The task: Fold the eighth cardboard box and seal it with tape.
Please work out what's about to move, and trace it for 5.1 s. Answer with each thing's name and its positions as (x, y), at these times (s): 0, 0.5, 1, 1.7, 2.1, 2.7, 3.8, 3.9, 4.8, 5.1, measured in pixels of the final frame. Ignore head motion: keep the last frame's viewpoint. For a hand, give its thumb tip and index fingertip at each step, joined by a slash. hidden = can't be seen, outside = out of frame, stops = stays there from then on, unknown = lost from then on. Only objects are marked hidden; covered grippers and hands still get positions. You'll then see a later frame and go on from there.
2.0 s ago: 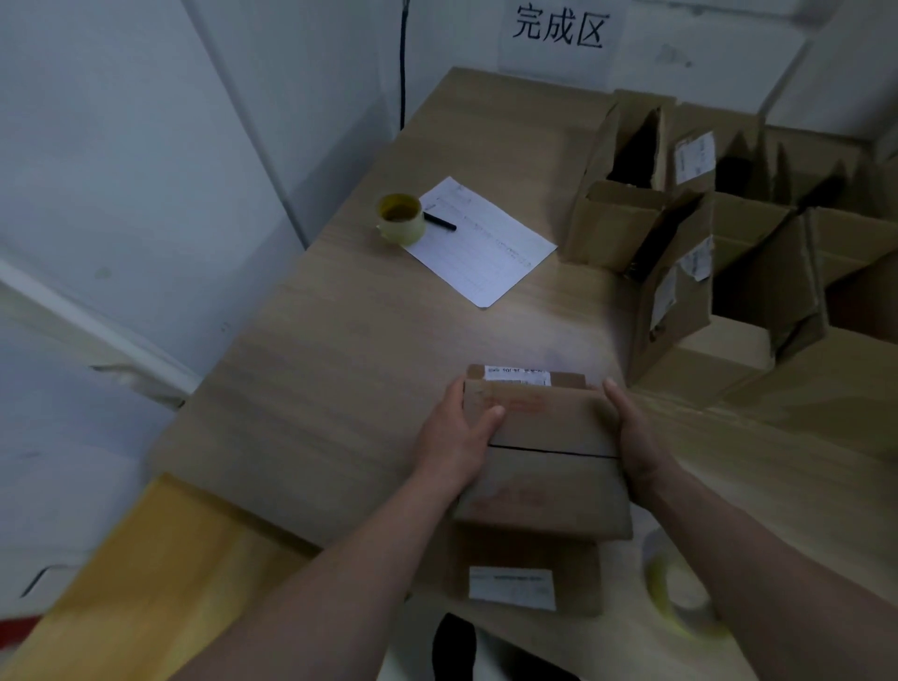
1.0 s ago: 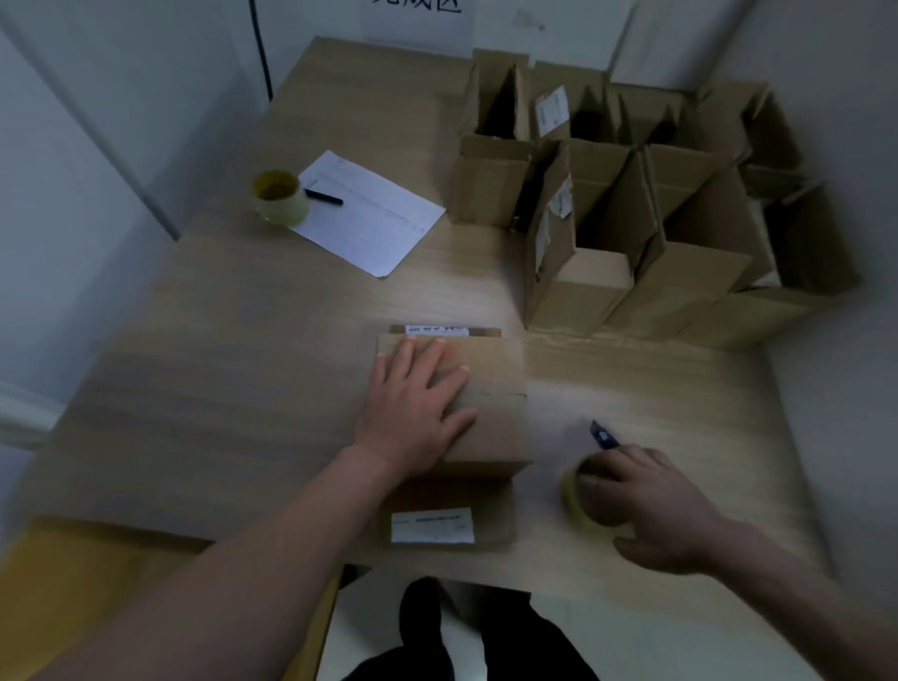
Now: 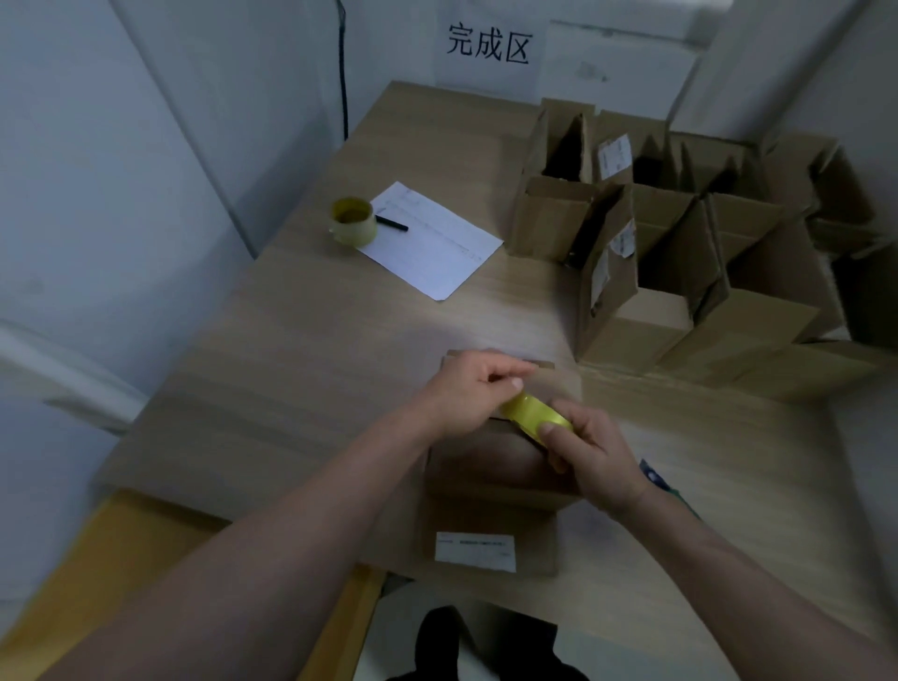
cardboard box with red print: (498, 456) (498, 456) (498, 456) (498, 456) (494, 447) (514, 439) (514, 439) (514, 440) (499, 440) (495, 436)
yellow tape roll: (536, 418) (541, 417) (533, 396) (515, 407) (517, 407) (610, 424) (604, 448) (604, 452) (613, 463) (601, 486)
left hand: (515, 382)/(529, 368) (517, 388)/(520, 392) (474, 382)/(480, 391) (418, 394)/(429, 398) (427, 388)/(420, 370) (455, 385)/(462, 363) (463, 393)/(465, 361) (463, 394)/(464, 360) (439, 391)/(442, 392) (499, 418)/(451, 366)
right hand: (539, 423)/(548, 444) (542, 419)/(548, 436) (554, 400)/(564, 412) (542, 424)/(531, 398) (544, 423)/(533, 394) (589, 392)/(617, 414) (580, 417)/(595, 418) (579, 417)/(585, 382) (571, 428)/(566, 387) (552, 436)/(572, 405)

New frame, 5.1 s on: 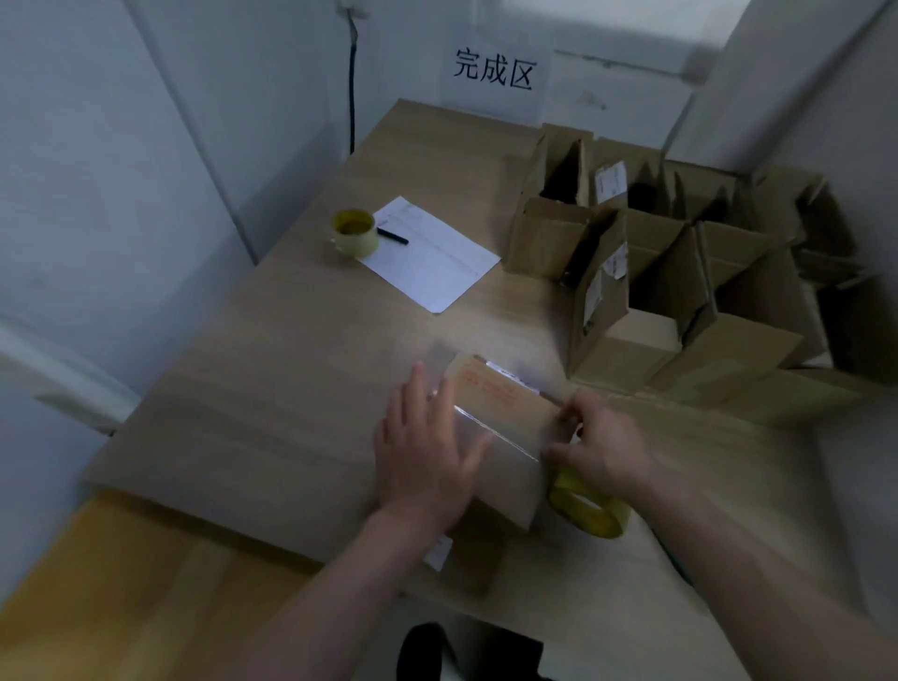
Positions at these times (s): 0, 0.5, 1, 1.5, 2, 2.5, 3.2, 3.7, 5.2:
cardboard box with red print: (484, 449) (499, 413) (491, 415) (495, 423) (491, 417) stops
yellow tape roll: (586, 503) (481, 520) (480, 507) (477, 534) (480, 537) (477, 542) (471, 543) (457, 544) (537, 550)
green utility knife: (673, 559) (673, 559) (673, 559) (673, 559) (678, 514) (534, 520) (546, 513) (654, 554) (680, 606)
left hand: (488, 431)/(443, 378) (490, 458)/(485, 398) (495, 510)/(472, 473) (482, 490)/(487, 496) (482, 487)/(484, 490) (487, 486)/(494, 500) (482, 484)/(489, 502) (473, 490)/(475, 505) (525, 511)/(545, 489)
right hand: (540, 451)/(561, 421) (510, 445)/(513, 401) (489, 444)/(507, 402) (532, 431)/(551, 390) (687, 544)/(684, 519) (557, 526)/(555, 498) (555, 522)/(548, 495) (668, 595)/(672, 550) (524, 517)/(511, 507)

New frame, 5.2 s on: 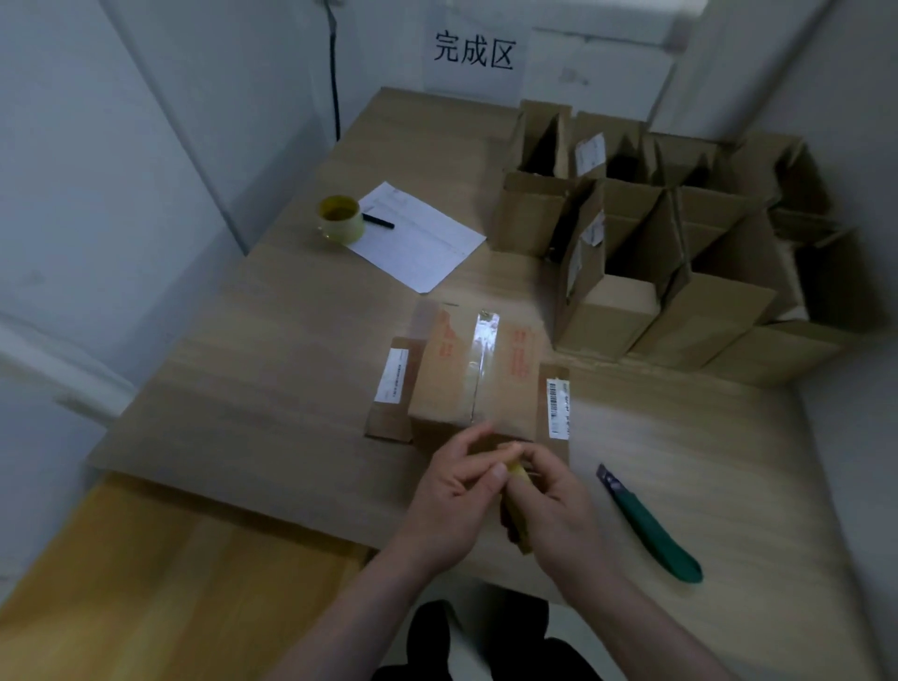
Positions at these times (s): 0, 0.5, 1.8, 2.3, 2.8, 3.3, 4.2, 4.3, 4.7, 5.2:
cardboard box with red print: (476, 381) (476, 381) (476, 381) (476, 381) (476, 381) (475, 375) (466, 384) (455, 383) (459, 381) (454, 390)
yellow tape roll: (516, 498) (508, 473) (558, 473) (560, 454) (549, 436) (547, 429) (555, 426) (551, 428) (570, 418) (579, 413)
left hand: (504, 463)/(523, 442) (483, 452)/(470, 416) (427, 433)/(430, 449) (408, 417)/(403, 430) (411, 402)/(411, 415) (436, 395)/(393, 345) (486, 450)/(455, 403) (521, 462)/(521, 396) (547, 449)/(551, 391) (556, 421)/(562, 412)
right hand: (502, 468)/(489, 459) (499, 448)/(493, 463) (523, 478)/(526, 428) (538, 441)/(545, 414) (523, 421)/(535, 397) (523, 425)/(532, 383) (526, 449)/(529, 412) (522, 453)/(518, 411) (551, 434)/(558, 416) (623, 450)/(646, 426)

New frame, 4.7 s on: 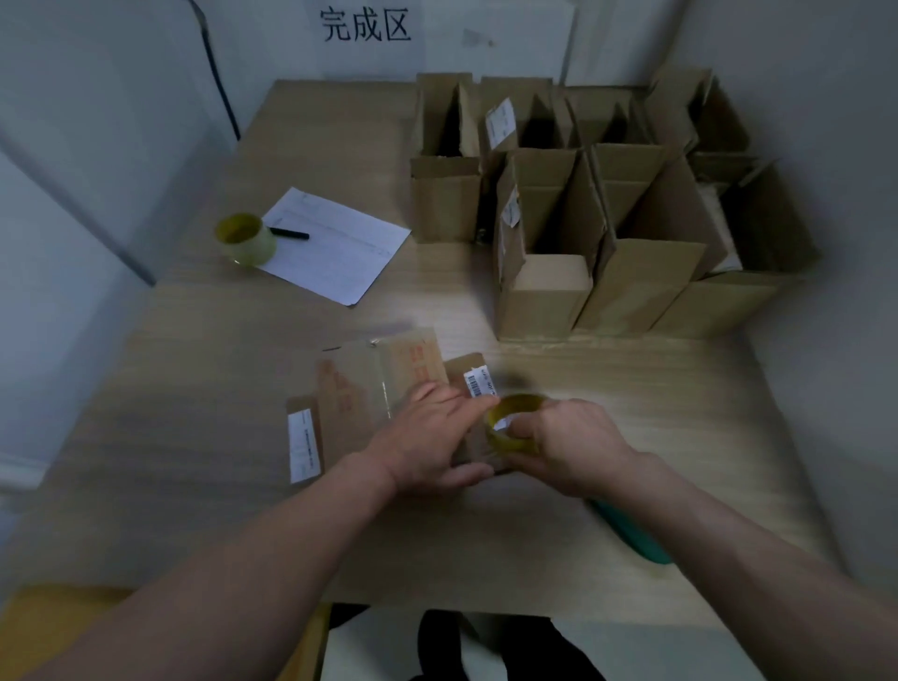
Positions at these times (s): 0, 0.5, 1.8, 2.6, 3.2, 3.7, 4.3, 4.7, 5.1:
cardboard box with red print: (390, 407) (389, 417) (384, 416) (384, 414) (383, 416) (370, 440) (367, 446) (345, 446) (319, 438)
yellow tape roll: (516, 423) (525, 415) (526, 409) (526, 409) (514, 421) (491, 421) (518, 397) (523, 397) (512, 398)
green utility knife: (629, 531) (629, 531) (517, 501) (591, 486) (606, 506) (618, 524) stops
left hand: (494, 465)/(492, 396) (502, 428)/(508, 417) (501, 440)/(504, 419) (499, 439)/(504, 418) (492, 431)/(490, 405) (486, 460)/(468, 423) (473, 456)/(476, 425) (440, 467)/(351, 400) (328, 460)/(330, 409)
right hand: (497, 445)/(505, 421) (575, 448)/(596, 416) (523, 531)/(518, 496) (567, 478)/(590, 435) (495, 439)/(486, 368) (490, 441)/(489, 439) (517, 411)/(515, 418) (523, 414)/(521, 418) (513, 415)/(506, 410)

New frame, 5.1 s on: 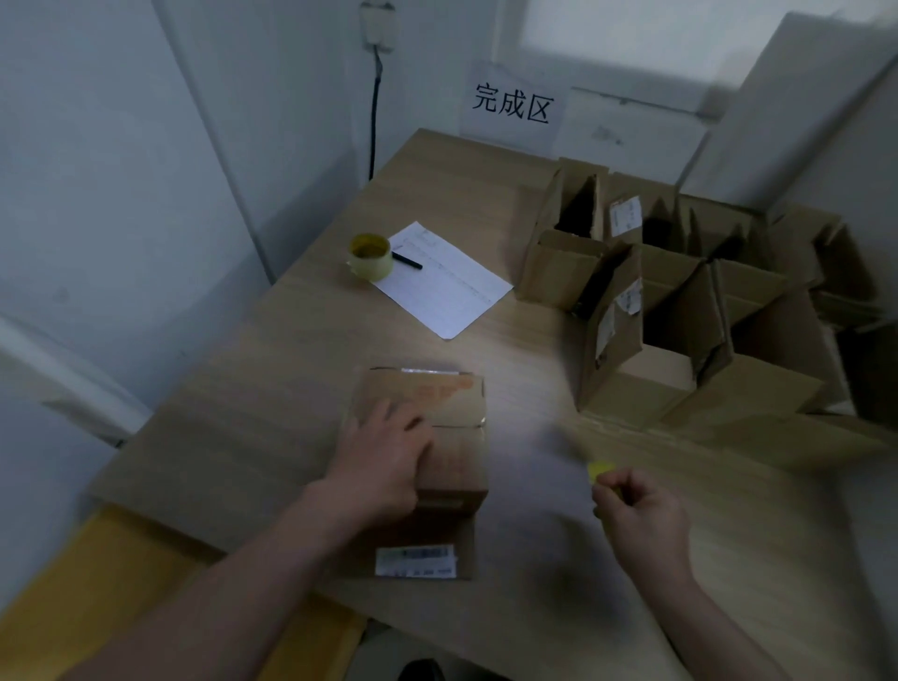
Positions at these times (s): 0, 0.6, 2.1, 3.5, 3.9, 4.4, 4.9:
cardboard box with red print: (418, 456) (434, 430) (451, 424) (459, 414) (461, 413) (455, 442) (464, 443)
yellow tape roll: (600, 475) (552, 480) (548, 531) (537, 459) (540, 460) (546, 486) (550, 495)
left hand: (420, 480)/(431, 433) (443, 473)/(475, 441) (423, 473)/(420, 498) (454, 469)/(434, 408) (444, 459)/(445, 414) (444, 503)/(442, 462) (465, 511)/(441, 454)
right hand: (596, 491)/(594, 484) (551, 488)/(549, 495) (513, 541)/(512, 483) (521, 474)/(520, 430) (514, 478)/(520, 431) (519, 514)/(518, 461) (526, 499)/(517, 449)

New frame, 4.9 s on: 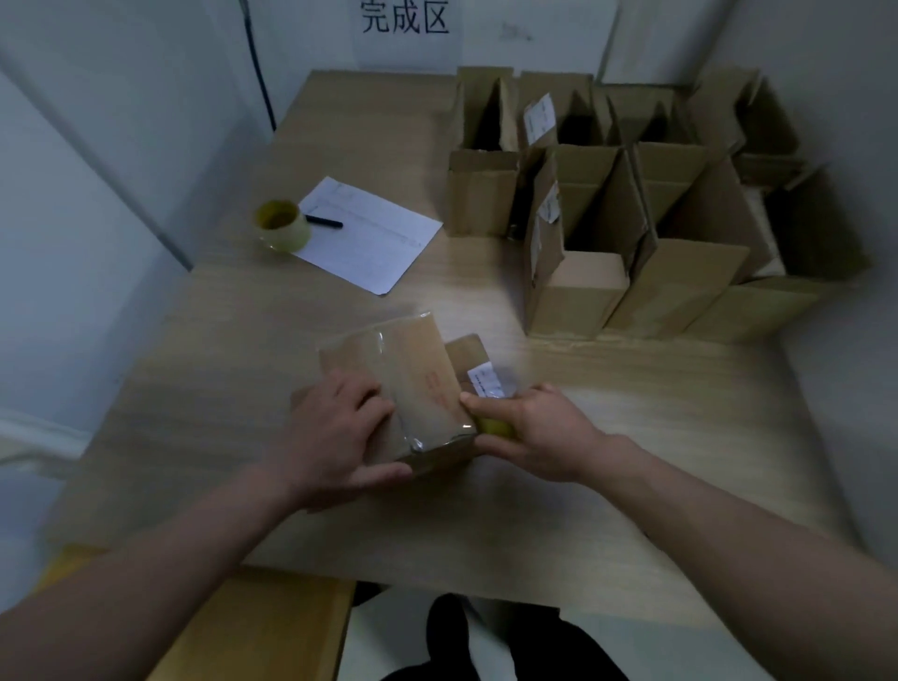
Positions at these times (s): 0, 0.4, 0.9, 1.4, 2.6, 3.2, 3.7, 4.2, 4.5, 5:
yellow tape roll: (497, 423) (507, 412) (516, 401) (519, 390) (525, 386) (525, 386) (503, 404) (501, 415) (520, 442) hidden
green utility knife: (648, 521) (648, 521) (648, 521) (648, 521) (523, 468) (605, 476) (617, 489) (631, 504) (631, 504) hidden
left hand: (411, 459)/(383, 410) (477, 444)/(494, 373) (504, 424)/(498, 406) (503, 410)/(507, 395) (498, 408)/(500, 394) (498, 407)/(501, 393) (494, 411)/(498, 401) (481, 403)/(486, 395) (489, 411)/(487, 397) (484, 406)/(483, 401)
right hand: (473, 432)/(457, 387) (498, 435)/(496, 405) (505, 423)/(517, 420) (513, 404)/(513, 397) (526, 487)/(519, 456) (609, 500)/(617, 467) (487, 414)/(486, 358) (496, 416)/(488, 417) (489, 433)/(505, 431) (540, 422)/(567, 431)

